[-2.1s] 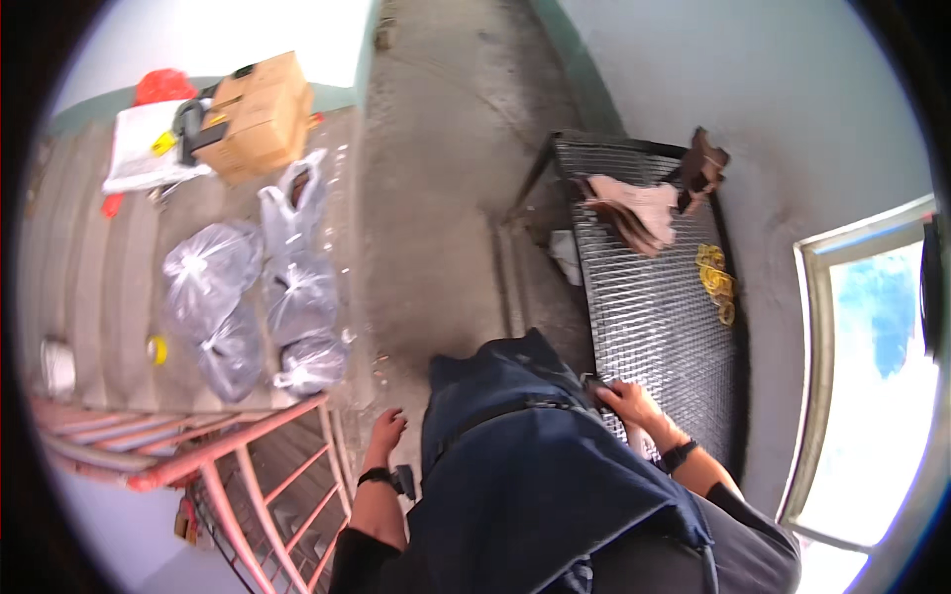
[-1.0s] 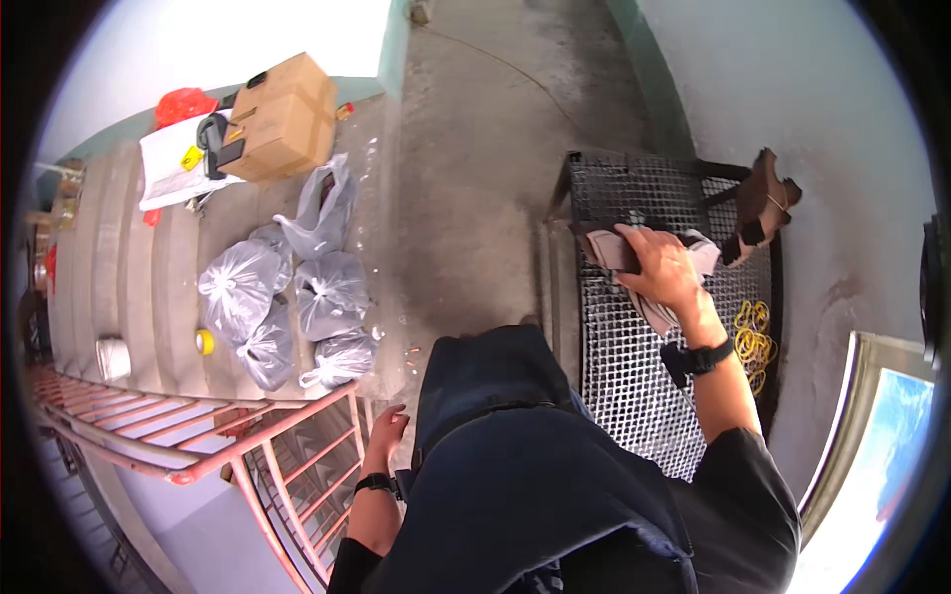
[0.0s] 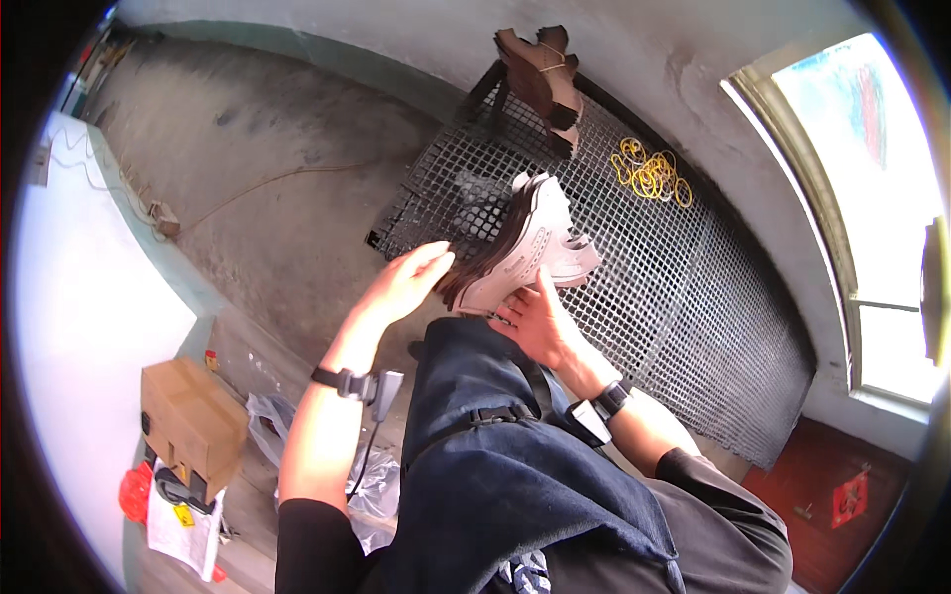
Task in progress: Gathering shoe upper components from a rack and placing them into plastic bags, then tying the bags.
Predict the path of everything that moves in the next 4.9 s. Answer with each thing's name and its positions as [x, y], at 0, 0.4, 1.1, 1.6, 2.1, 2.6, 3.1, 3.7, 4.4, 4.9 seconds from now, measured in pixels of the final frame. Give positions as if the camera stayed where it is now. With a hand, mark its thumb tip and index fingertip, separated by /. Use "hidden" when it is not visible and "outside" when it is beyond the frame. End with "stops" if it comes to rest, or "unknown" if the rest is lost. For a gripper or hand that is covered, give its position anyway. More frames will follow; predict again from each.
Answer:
large stack of brown shoe uppers: [523, 249] [522, 249] [531, 244] [288, 234] [170, 569] [155, 535] [151, 524] [244, 437] [271, 462] [304, 439]
large translucent plastic bag: [272, 426] [272, 426] [272, 426] [272, 426] [272, 426] [272, 426] [272, 426] [290, 457] [287, 486] [278, 475]
left hand: [449, 259]/[445, 248] [472, 235]/[456, 251] [497, 282]/[489, 256] [322, 368]/[331, 322] [306, 587]/[240, 563] [188, 516]/[160, 513] [161, 501]/[175, 522] [298, 476]/[304, 477] [285, 497]/[289, 496] [272, 498]/[286, 491]
right hand: [538, 272]/[504, 284] [511, 273]/[481, 270] [535, 273]/[505, 267] unknown

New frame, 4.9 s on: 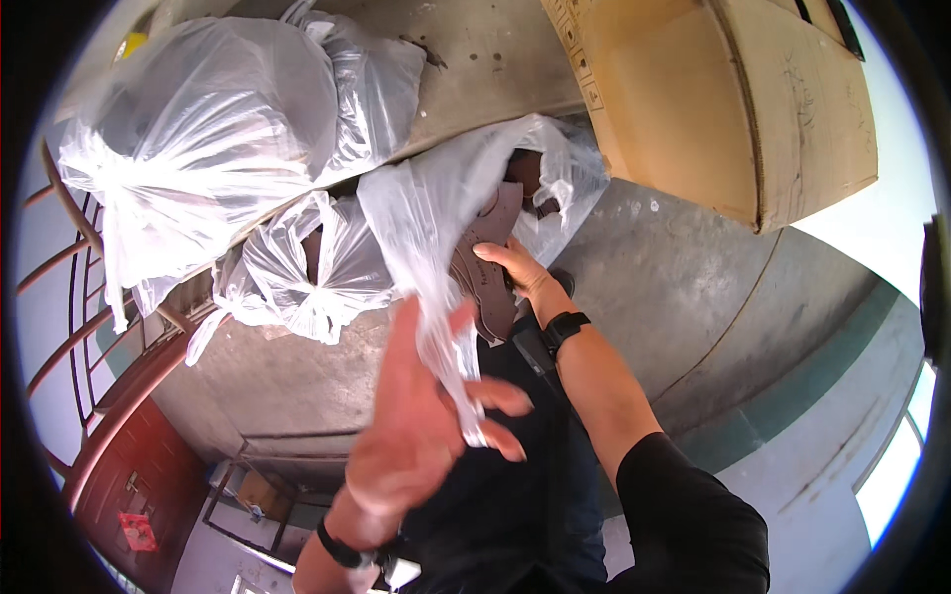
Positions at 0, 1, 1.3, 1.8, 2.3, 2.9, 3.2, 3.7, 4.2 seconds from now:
large stack of brown shoe uppers: [487, 260] [404, 240] [447, 237] [496, 252] stops
banded bundle of brown shoe uppers: outside outside outside outside outside outside outside outside [534, 301]
large translucent plastic bag: [468, 200] [556, 261] [534, 230] [518, 241] [497, 200] [494, 204] [494, 226] [511, 250] [518, 287]
left hand: [447, 466]/[411, 298] [200, 545]/[235, 291] [285, 293]/[331, 178] [344, 275]/[367, 226] [389, 190]/[398, 180] [365, 168]/[379, 154] [323, 253]/[333, 192] [359, 286]/[375, 222] [324, 401]/[320, 269]
right hand: [477, 248]/[473, 225] [426, 249]/[455, 211] [452, 253]/[487, 201] [640, 404]/[649, 380] outside/[583, 590] outside outside outside/[611, 589] [541, 334]/[565, 303]

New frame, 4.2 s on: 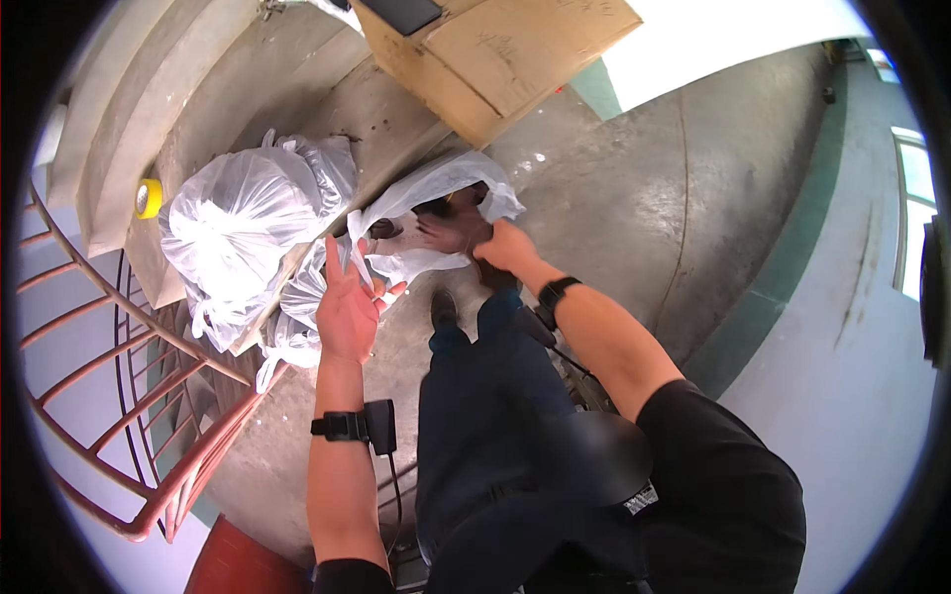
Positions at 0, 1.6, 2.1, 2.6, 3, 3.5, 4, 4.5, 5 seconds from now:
banded bundle of brown shoe uppers: [458, 232] hidden [455, 202] [455, 202] hidden hidden hidden hidden hidden
banded bundle of brown shoe uppers: hidden [659, 537] [690, 500] [531, 291] [426, 195] [436, 189] stops
large translucent plastic bag: [431, 215] [442, 212] [449, 221] [438, 215] [420, 180] [427, 191] [433, 192] [428, 200] [436, 206]
left hand: [345, 274]/[333, 236] [396, 176]/[386, 145] [337, 213]/[340, 192] [349, 256]/[343, 219] [341, 249]/[336, 215] [340, 240]/[333, 217] [363, 231]/[361, 209] [506, 216]/[477, 163] [476, 207]/[478, 195]
right hand: [480, 257]/[492, 236] [638, 533]/[635, 533] [665, 513]/[680, 502] [556, 330]/[560, 295] [449, 259]/[454, 213] [494, 198]/[509, 176] [502, 190]/[489, 185] [502, 174]/[498, 175] [507, 212]/[482, 146]

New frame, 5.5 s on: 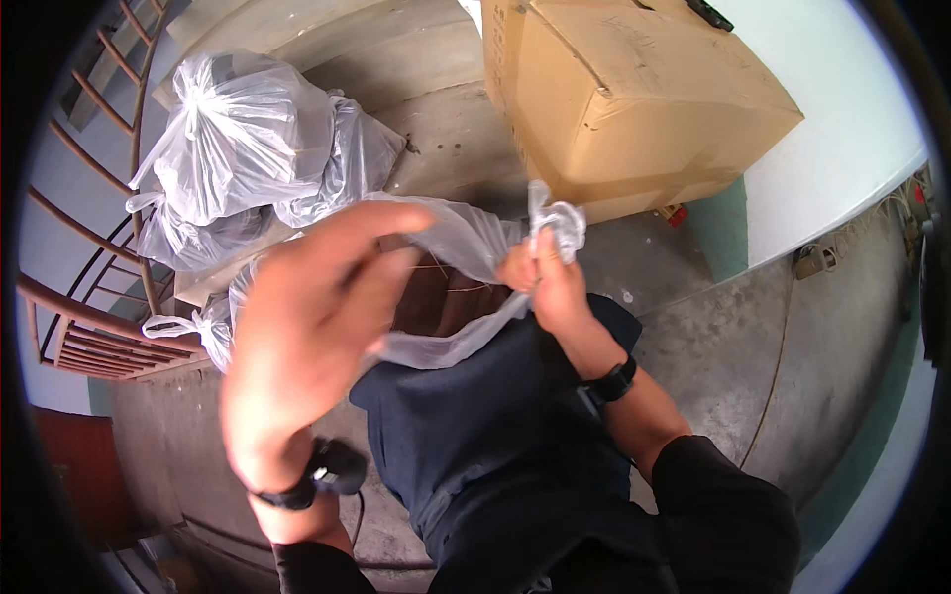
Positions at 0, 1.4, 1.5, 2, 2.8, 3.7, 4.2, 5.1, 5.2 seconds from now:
large translucent plastic bag: [446, 279] [414, 290] [402, 295] [399, 293] [425, 284] [426, 277] [440, 289] [405, 288] [401, 289]
left hand: [398, 266]/[409, 223] [434, 308]/[428, 280] [441, 315]/[433, 301] [507, 316]/[510, 280] [483, 262]/[500, 277] [492, 334]/[479, 322] [460, 350]/[445, 345] [532, 297]/[514, 253] [521, 303]/[500, 249]
right hand: [551, 226]/[534, 275] [535, 252]/[531, 281] [557, 247]/[546, 276] [464, 314]/[468, 305] [509, 327]/[518, 345] [499, 242]/[496, 261] [550, 237]/[539, 250] [505, 277]/[502, 286] [503, 282]/[502, 293]

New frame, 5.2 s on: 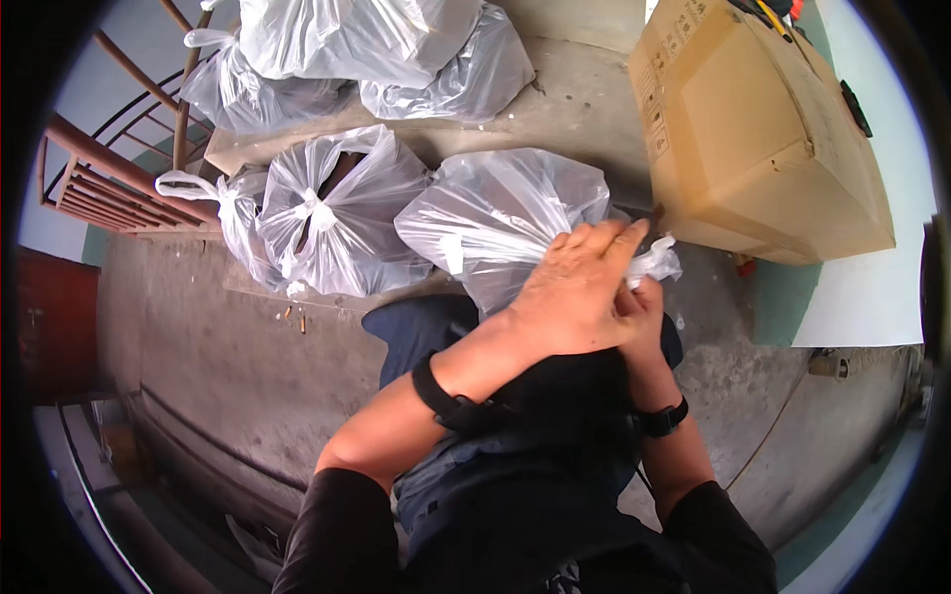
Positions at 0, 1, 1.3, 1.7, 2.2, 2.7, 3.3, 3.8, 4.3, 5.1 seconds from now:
large translucent plastic bag: [505, 227] [512, 225] [508, 228] [537, 234] [532, 222] [542, 216] [520, 229] [509, 241] [502, 240] [497, 235]
left hand: [634, 298]/[636, 235] [603, 297]/[598, 283] [591, 270]/[586, 268] [588, 270]/[586, 272] [568, 261]/[582, 253] [565, 243]/[559, 240] [540, 302]/[519, 306] [327, 240]/[296, 225] [352, 204]/[367, 205] [363, 208]/[380, 183]
right hand: [611, 267]/[604, 277] [591, 293]/[587, 296] [597, 270]/[602, 242] [584, 313]/[600, 318] [608, 236]/[599, 223] [581, 238]/[572, 233] [573, 271]/[570, 238] [537, 273]/[547, 292] [441, 237]/[453, 260] [440, 215]/[449, 241]

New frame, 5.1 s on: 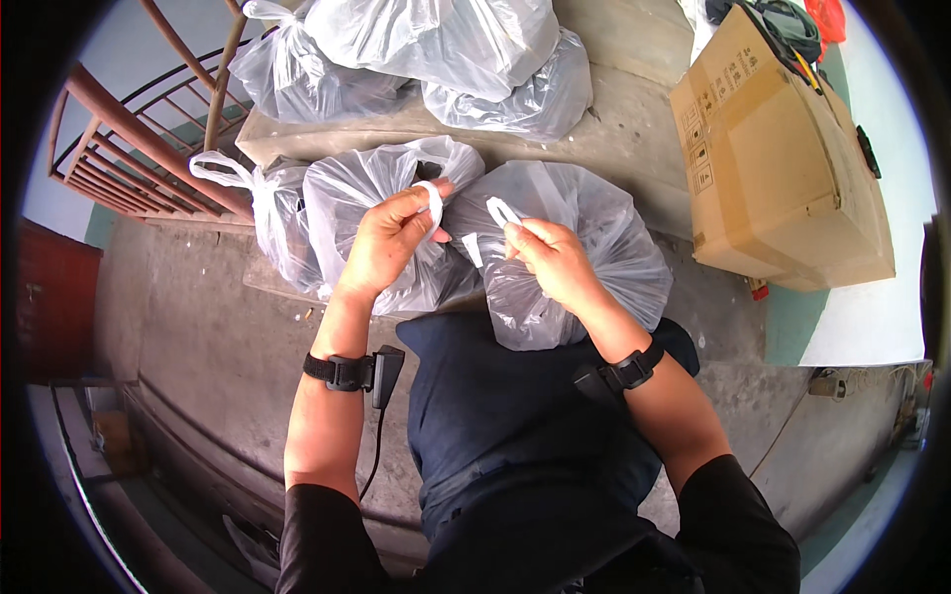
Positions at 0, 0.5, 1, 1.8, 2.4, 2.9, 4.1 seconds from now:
large translucent plastic bag: [562, 252] [562, 270] [583, 330] [543, 294] [547, 297] [555, 299] [561, 297]
small knotted plastic bag: [284, 226] [284, 226] [284, 226] [284, 226] [284, 226] [263, 267] [279, 289]
left hand: [427, 215]/[446, 191] [427, 243]/[446, 189] [408, 273]/[446, 240] [321, 234]/[334, 194] [240, 167]/[235, 172] [344, 206]/[363, 189] [423, 257]/[440, 229]
right hand: [510, 229]/[512, 255] [656, 274]/[646, 304] [703, 162]/[691, 214] [532, 195]/[537, 225] [544, 204]/[545, 232] [534, 215]/[534, 240] [512, 213]/[514, 237]

